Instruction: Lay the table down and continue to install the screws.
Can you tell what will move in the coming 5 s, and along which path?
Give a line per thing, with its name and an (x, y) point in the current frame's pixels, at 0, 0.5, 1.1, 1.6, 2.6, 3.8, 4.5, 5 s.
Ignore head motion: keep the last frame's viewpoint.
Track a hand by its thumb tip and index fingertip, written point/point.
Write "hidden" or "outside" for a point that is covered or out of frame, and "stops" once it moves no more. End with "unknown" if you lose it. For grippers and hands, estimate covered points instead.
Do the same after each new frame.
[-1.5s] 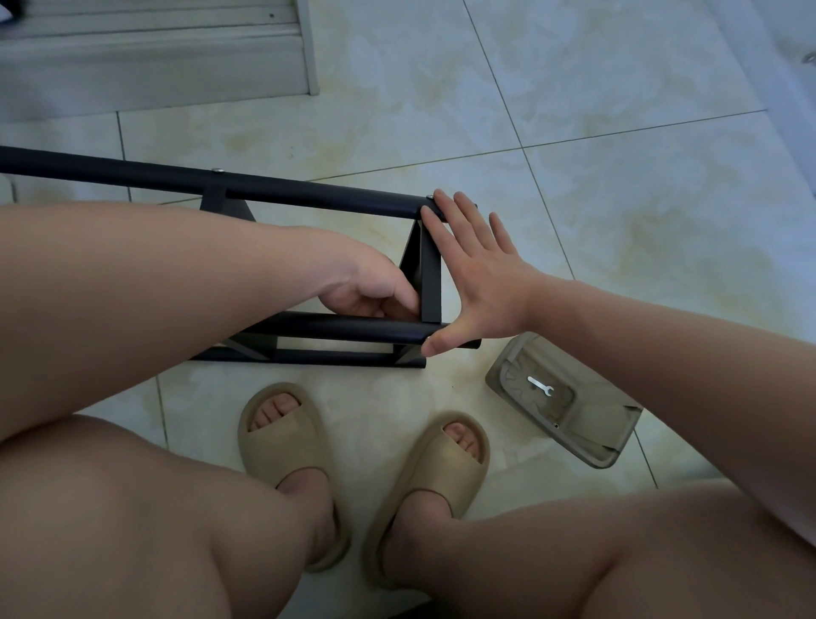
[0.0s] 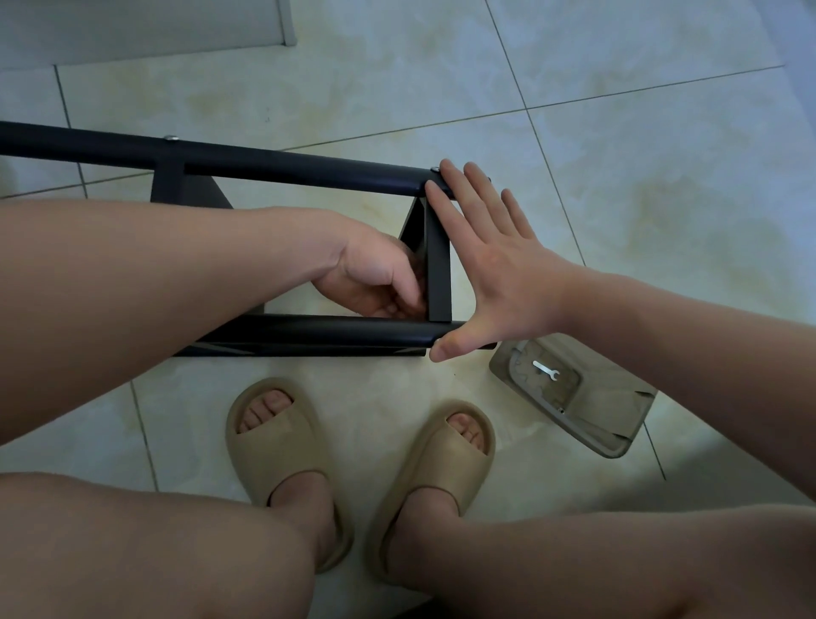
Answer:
left hand: (419, 317)/(442, 320) (423, 327)/(439, 320) (422, 316)/(438, 326) (418, 317)/(434, 319) (426, 313)/(437, 322) (421, 309)/(434, 316) (421, 310)/(424, 311) (421, 306)/(424, 312)

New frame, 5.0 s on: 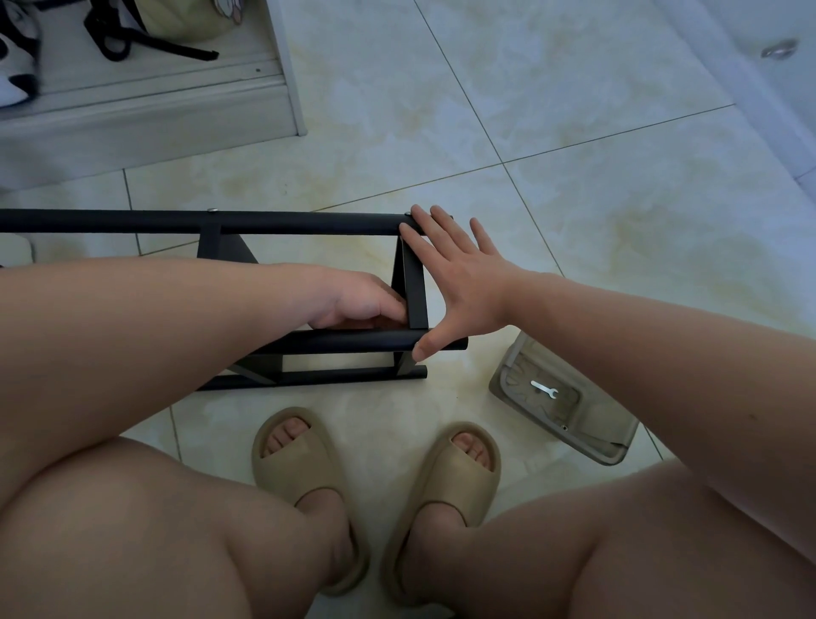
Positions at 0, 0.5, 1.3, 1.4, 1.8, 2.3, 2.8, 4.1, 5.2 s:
black metal shelf table: (235, 290) (235, 290) (235, 290) (235, 290) (235, 290) (235, 290) (235, 290) (235, 290) (247, 335)
left hand: (409, 326)/(412, 331) (410, 327)/(412, 333) (407, 328)/(413, 334) (411, 328)/(414, 337) (404, 328)/(416, 327) (406, 328)/(415, 328) (402, 327)/(409, 329) (403, 326)/(417, 328) (340, 259)/(327, 261)
right hand: (408, 357)/(405, 222) (408, 358)/(405, 223) (409, 359)/(405, 221) (408, 358)/(405, 222) (407, 359)/(404, 222) (407, 358)/(404, 222) (406, 357)/(404, 222) (408, 356)/(405, 222) (393, 311)/(408, 210)

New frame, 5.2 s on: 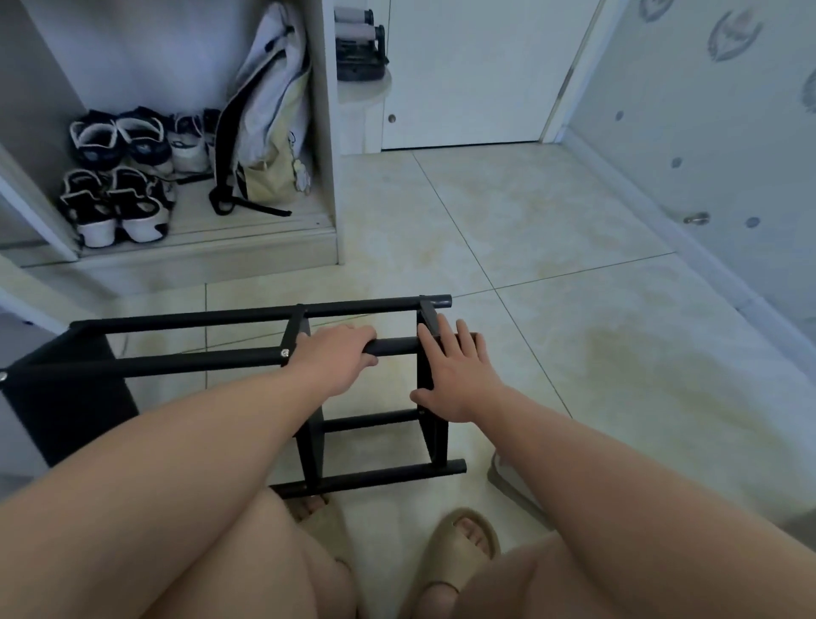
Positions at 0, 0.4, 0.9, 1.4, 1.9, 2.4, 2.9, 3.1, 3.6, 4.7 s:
black metal shelf table: (303, 402) (298, 386) (302, 387) (306, 375) stops
silver screw: hidden hidden hidden hidden hidden hidden hidden hidden (469, 408) (441, 414)
left hand: (376, 350)/(366, 351) (361, 302)/(353, 293) (349, 307)/(344, 303) (423, 342)/(422, 311) (506, 481)/(516, 463) (488, 474)/(501, 483) (496, 470)/(502, 476) (505, 462)/(508, 458) (415, 374)/(406, 370) (433, 403)/(423, 415)
right hand: (410, 388)/(422, 320) (393, 323)/(405, 279) (376, 318)/(386, 292) (467, 366)/(471, 335) (545, 472)/(539, 461) (509, 464)/(498, 451) (527, 464)/(532, 464) (534, 444)/(539, 446) (469, 408)/(470, 397) (446, 425)/(445, 416)

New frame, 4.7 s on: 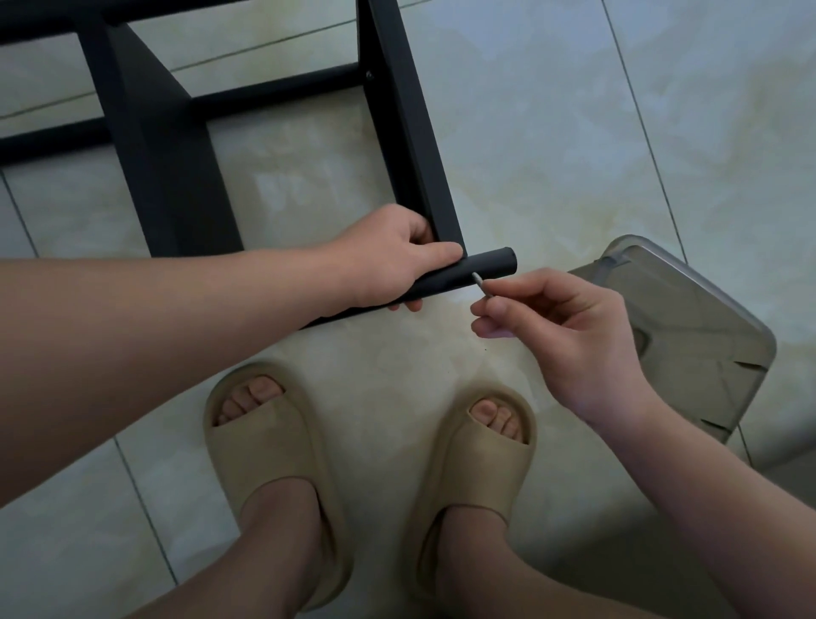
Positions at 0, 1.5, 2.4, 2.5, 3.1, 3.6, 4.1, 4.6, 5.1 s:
black metal shelf table: (172, 179) (172, 180) (171, 182) (172, 183) (173, 183) (165, 185) (161, 184) (171, 195) (171, 195)
silver screw: (481, 283) (462, 287) (452, 298) (452, 297) (453, 291) (454, 286) stops
small metal nut: (621, 387) (621, 387) (621, 387) (621, 387) (621, 387) (621, 387) (621, 387) (621, 387) (618, 364)
left hand: (459, 245)/(437, 270) (456, 247)/(437, 273) (455, 251)/(436, 276) (456, 250)/(436, 277) (455, 249)/(435, 263) (441, 246)/(425, 267) (445, 236)/(434, 259) (590, 368)/(616, 324) (570, 346)/(564, 350)
right hand: (489, 305)/(490, 290) (466, 300)/(463, 294) (461, 304)/(464, 310) (463, 299)/(466, 305) (452, 284)/(484, 265) (457, 283)/(465, 262) (453, 287)/(460, 251) (658, 342)/(638, 326) (640, 374)/(624, 376)

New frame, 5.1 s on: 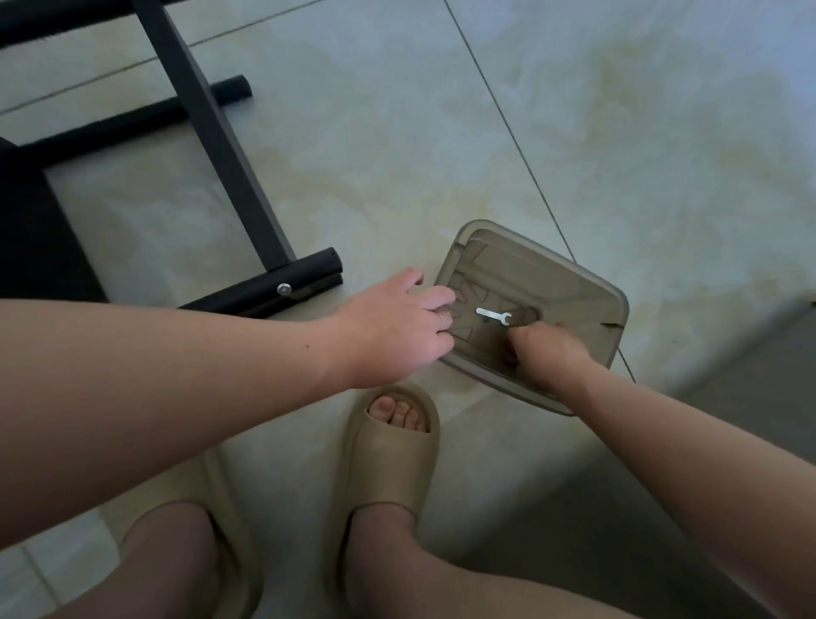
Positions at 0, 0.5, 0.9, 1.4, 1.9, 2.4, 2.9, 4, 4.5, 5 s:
silver screw: (284, 290) (284, 290) (284, 290) (284, 290) (285, 299) (281, 317) stops
small metal nut: (478, 339) (417, 302) (316, 238) (172, 208) (265, 262) (265, 273) (264, 284) hidden hidden hidden
left hand: (429, 332)/(432, 336) (446, 292)/(456, 280) (332, 194)/(376, 249) (176, 222)/(201, 195) (256, 270)/(283, 269) (258, 288)/(267, 293) (262, 300)/(270, 283) (264, 299)/(282, 295) (267, 294)/(286, 294) (266, 297)/(278, 294)
right hand: (529, 347)/(519, 352) (511, 310)/(507, 309) (332, 237)/(315, 233) (295, 317)/(236, 172) (261, 322)/(209, 179) (253, 334)/(197, 188) (253, 334)/(196, 191) stops

